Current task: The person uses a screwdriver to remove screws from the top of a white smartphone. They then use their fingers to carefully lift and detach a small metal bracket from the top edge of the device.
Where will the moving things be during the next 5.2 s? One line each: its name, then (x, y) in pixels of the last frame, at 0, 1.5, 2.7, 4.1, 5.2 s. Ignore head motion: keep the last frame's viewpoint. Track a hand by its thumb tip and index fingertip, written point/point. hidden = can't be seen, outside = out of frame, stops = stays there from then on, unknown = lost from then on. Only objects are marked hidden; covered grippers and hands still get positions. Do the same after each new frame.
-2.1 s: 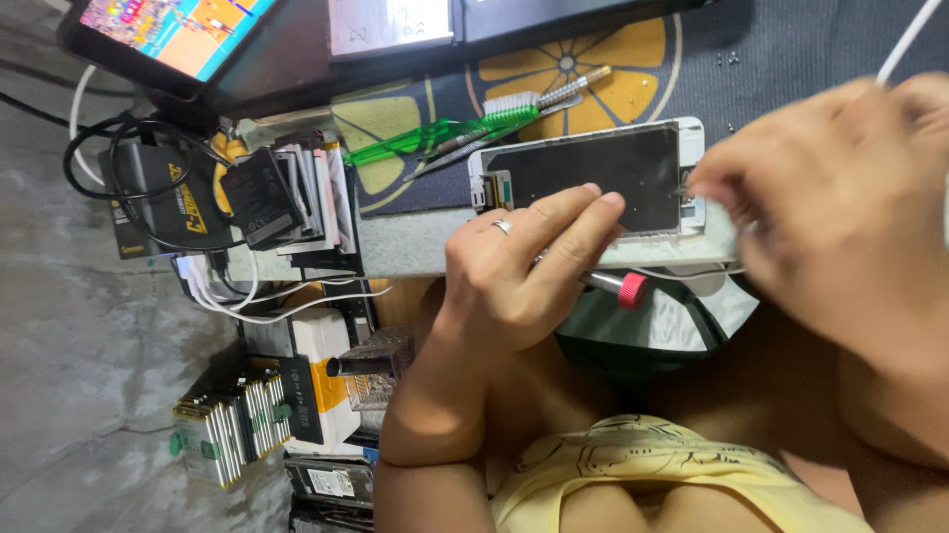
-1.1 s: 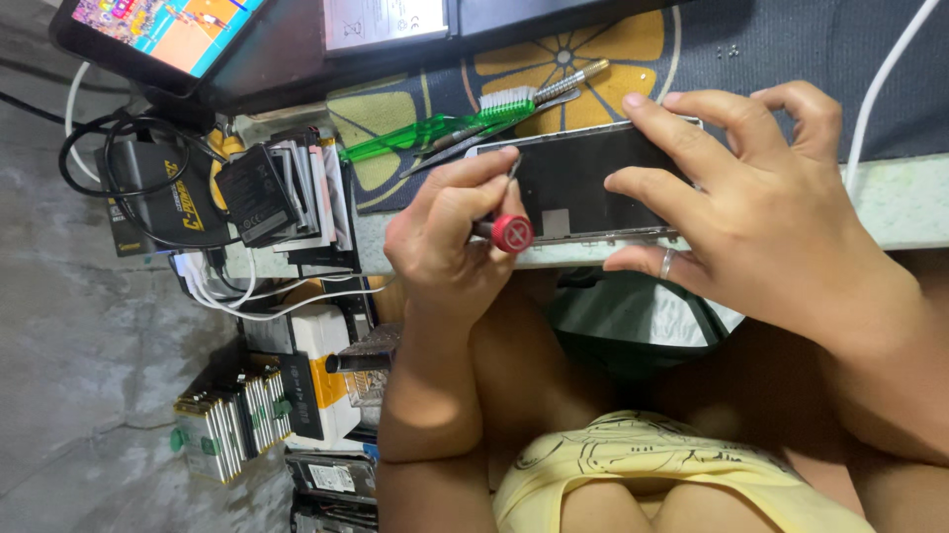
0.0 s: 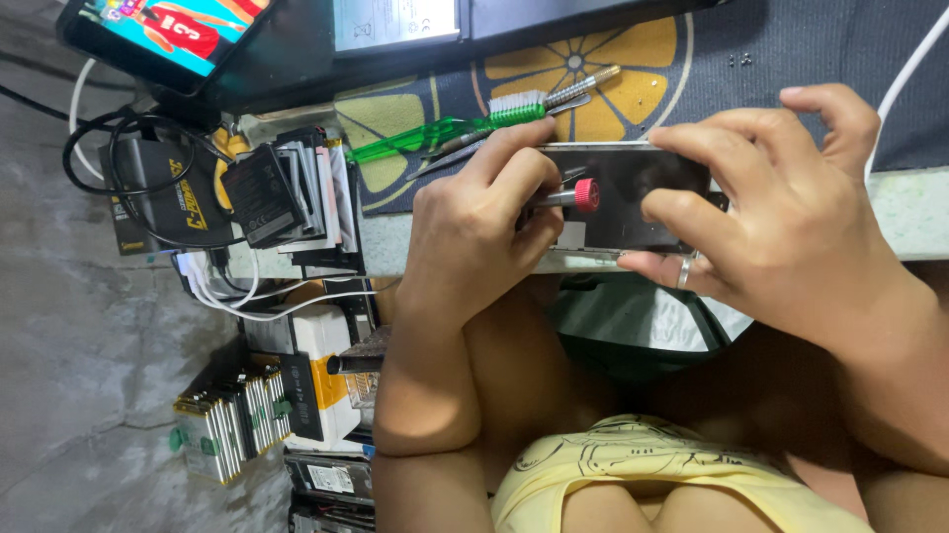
white smartphone screen assembly: (611, 198) (542, 138) (528, 138) (590, 243) (592, 240)
screwdriver with red cap: (543, 198) (406, 193) (393, 200) (473, 223) (540, 167)
small metal bracket: hidden (477, 167) (461, 164) (533, 190) hidden
left hand: (551, 208)/(545, 182) (462, 187)/(452, 185) (450, 184)/(440, 181) (505, 206)/(505, 196) (560, 164)/(552, 148)
right hand: (635, 254)/(672, 205) (721, 144)/(741, 105) (734, 136)/(731, 122) (610, 296)/(573, 265) (626, 270)/(586, 229)

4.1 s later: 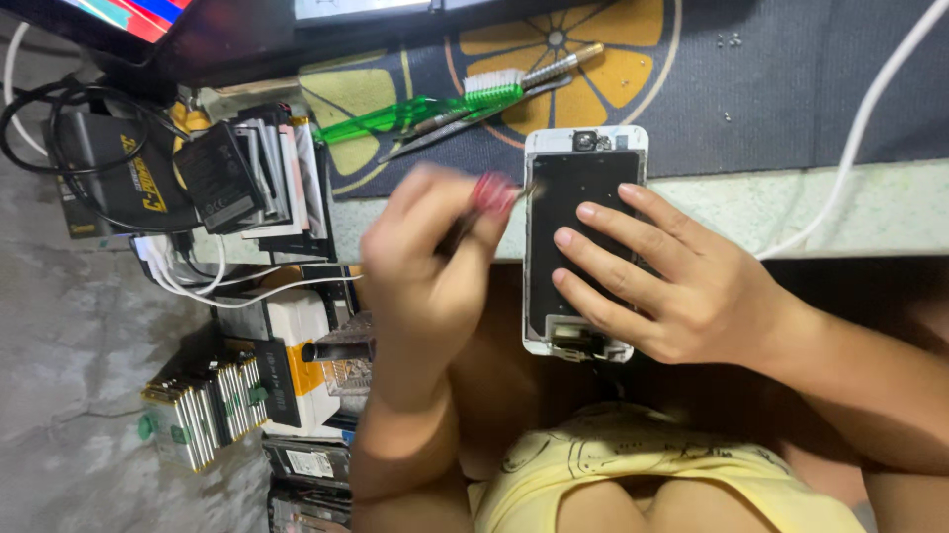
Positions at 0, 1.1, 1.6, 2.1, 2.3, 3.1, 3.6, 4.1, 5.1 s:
screwdriver with red cap: (463, 225) (533, 165) (534, 168) (523, 175) (529, 181) (532, 182) (507, 156) (528, 160) (529, 162)
small metal bracket: (525, 191) hidden hidden hidden hidden (592, 161) (560, 163) (568, 165) (573, 166)
left hand: (496, 207)/(496, 197) (554, 161)/(546, 145) (561, 170)/(548, 156) (546, 177)/(539, 154) (558, 184)/(548, 155) (559, 184)/(548, 155) (534, 158)/(524, 150) (550, 159)/(535, 148) (549, 159)/(535, 147)
right hand: (601, 297)/(564, 267) (619, 272)/(578, 229) (623, 257)/(576, 235) (619, 257)/(585, 237) (614, 256)/(583, 237) (616, 264)/(579, 246) (623, 266)/(585, 244) (611, 273)/(587, 242) (617, 264)/(580, 247)

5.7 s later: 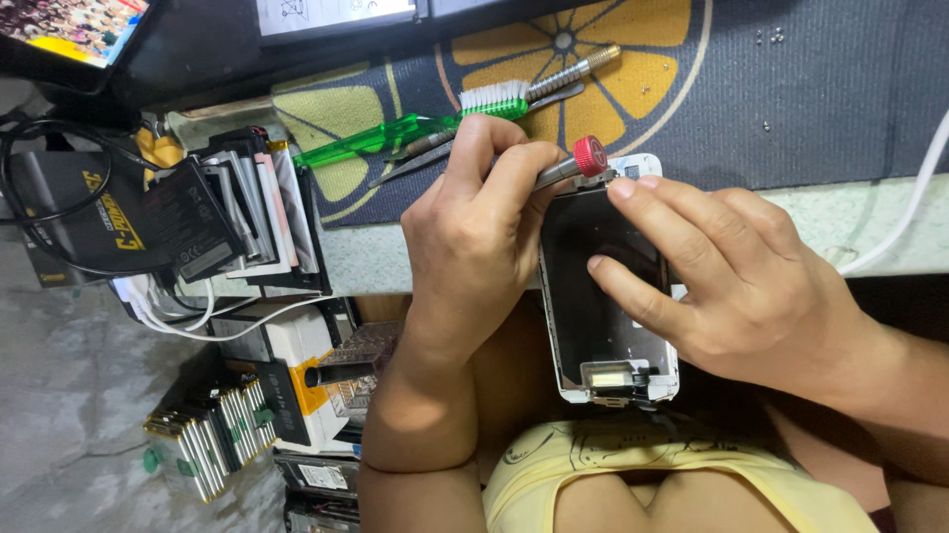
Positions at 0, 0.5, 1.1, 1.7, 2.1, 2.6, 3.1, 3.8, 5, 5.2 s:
screwdriver with red cap: (544, 178) (528, 220) (553, 292) (551, 289) (546, 274) (550, 274) (547, 273) (553, 263) (514, 239) (513, 235)
small metal bracket: (595, 179) (593, 179) (593, 178) (593, 180) (590, 181) (598, 180) (595, 182) (593, 182) (567, 183) (566, 182)
left hand: (564, 173)/(550, 157) (544, 207)/(549, 175) (584, 234)/(572, 175) (581, 233)/(570, 179) (568, 220)/(560, 168) (570, 223)/(571, 168) (568, 228)/(574, 171) (548, 226)/(568, 172) (548, 187)/(531, 186) (548, 187)/(531, 185)
right hand: (649, 275)/(598, 246) (644, 273)/(607, 252) (634, 274)/(603, 250) (633, 276)/(603, 251) (634, 276)/(610, 256) (638, 274)/(608, 263) (638, 270)/(605, 257) stops

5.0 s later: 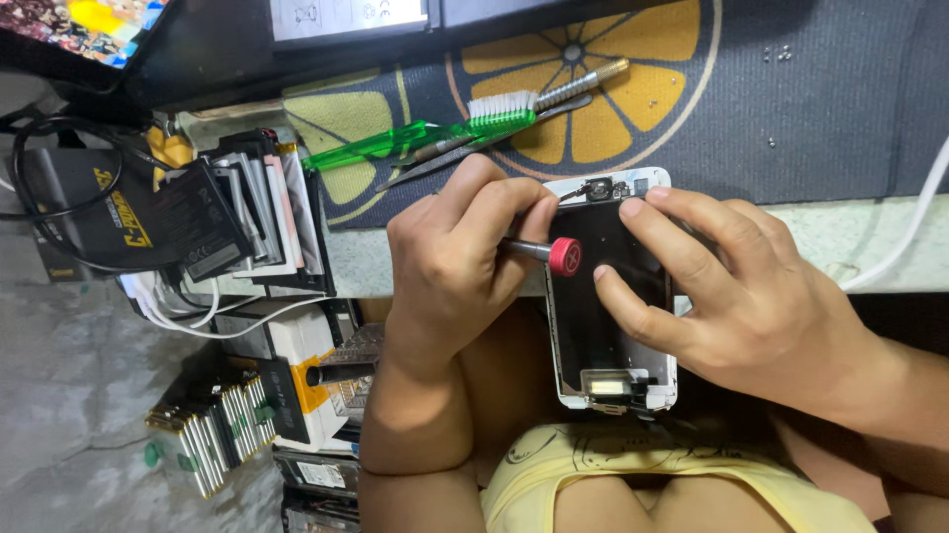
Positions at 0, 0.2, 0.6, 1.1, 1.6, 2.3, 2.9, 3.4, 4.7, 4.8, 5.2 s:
screwdriver with red cap: (519, 247) (518, 243) (512, 232) (512, 237) (550, 270) (563, 287) (543, 266) (551, 248) (555, 274) stops
small metal bracket: (572, 194) (571, 193) (570, 194) (573, 200) (580, 207) (589, 216) (585, 217) (599, 191) stops
left hand: (553, 197)/(537, 196) (553, 197)/(537, 195) (552, 189)/(538, 190) (556, 199)/(537, 196) (567, 215)/(552, 205) (564, 234)/(567, 214) (576, 236)/(559, 201) (579, 212)/(568, 185) (571, 239)/(576, 199) (571, 243)/(578, 201) (564, 251)/(583, 198)
right hand: (652, 291)/(606, 268) (653, 292)/(604, 269) (657, 290)/(604, 255) (669, 281)/(604, 227) (661, 276)/(603, 228) (652, 272)/(608, 227) (643, 274)/(615, 232) (663, 272)/(617, 235) stops

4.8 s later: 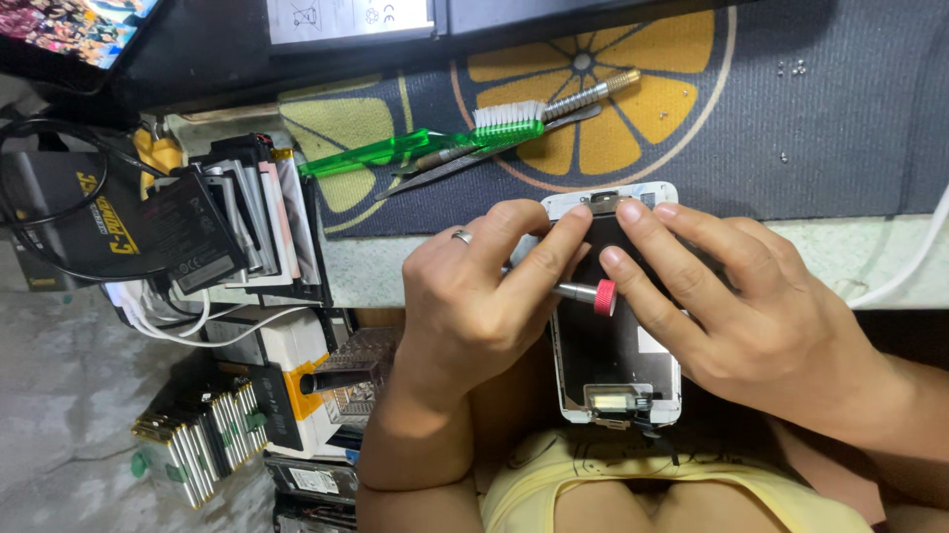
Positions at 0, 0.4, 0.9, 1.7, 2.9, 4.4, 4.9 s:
left hand: (574, 251)/(583, 209) (566, 260)/(588, 207) (562, 257)/(589, 206) (561, 256)/(581, 194) (569, 256)/(591, 198) (546, 248)/(606, 198) (550, 238)/(597, 197)
right hand: (664, 287)/(619, 241) (661, 286)/(618, 242) (661, 286)/(618, 243) (655, 287)/(617, 245) (643, 289)/(621, 251) (691, 327)/(645, 262) (640, 387)/(641, 258)

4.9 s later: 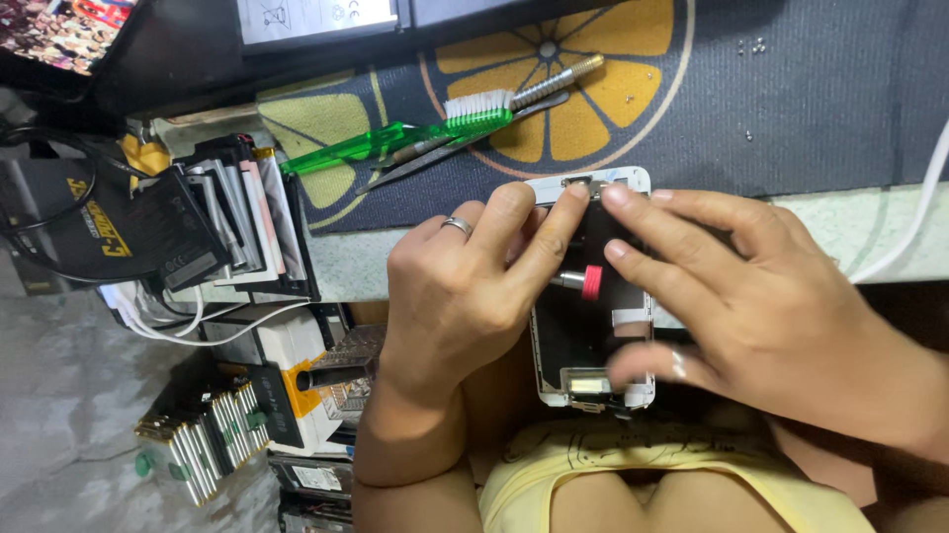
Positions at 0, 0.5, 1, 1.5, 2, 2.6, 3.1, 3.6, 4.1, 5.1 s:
left hand: (531, 226)/(573, 183) (534, 231)/(567, 191) (540, 241)/(566, 189) (537, 238)/(558, 191) (539, 232)/(563, 188) (540, 252)/(555, 203) (540, 253)/(555, 204) (540, 255)/(557, 201) (544, 251)/(565, 193) (543, 250)/(564, 194)
right hand: (626, 372)/(622, 243) (613, 324)/(629, 245) (612, 323)/(629, 249) (614, 329)/(631, 253) (612, 331)/(629, 252) stops

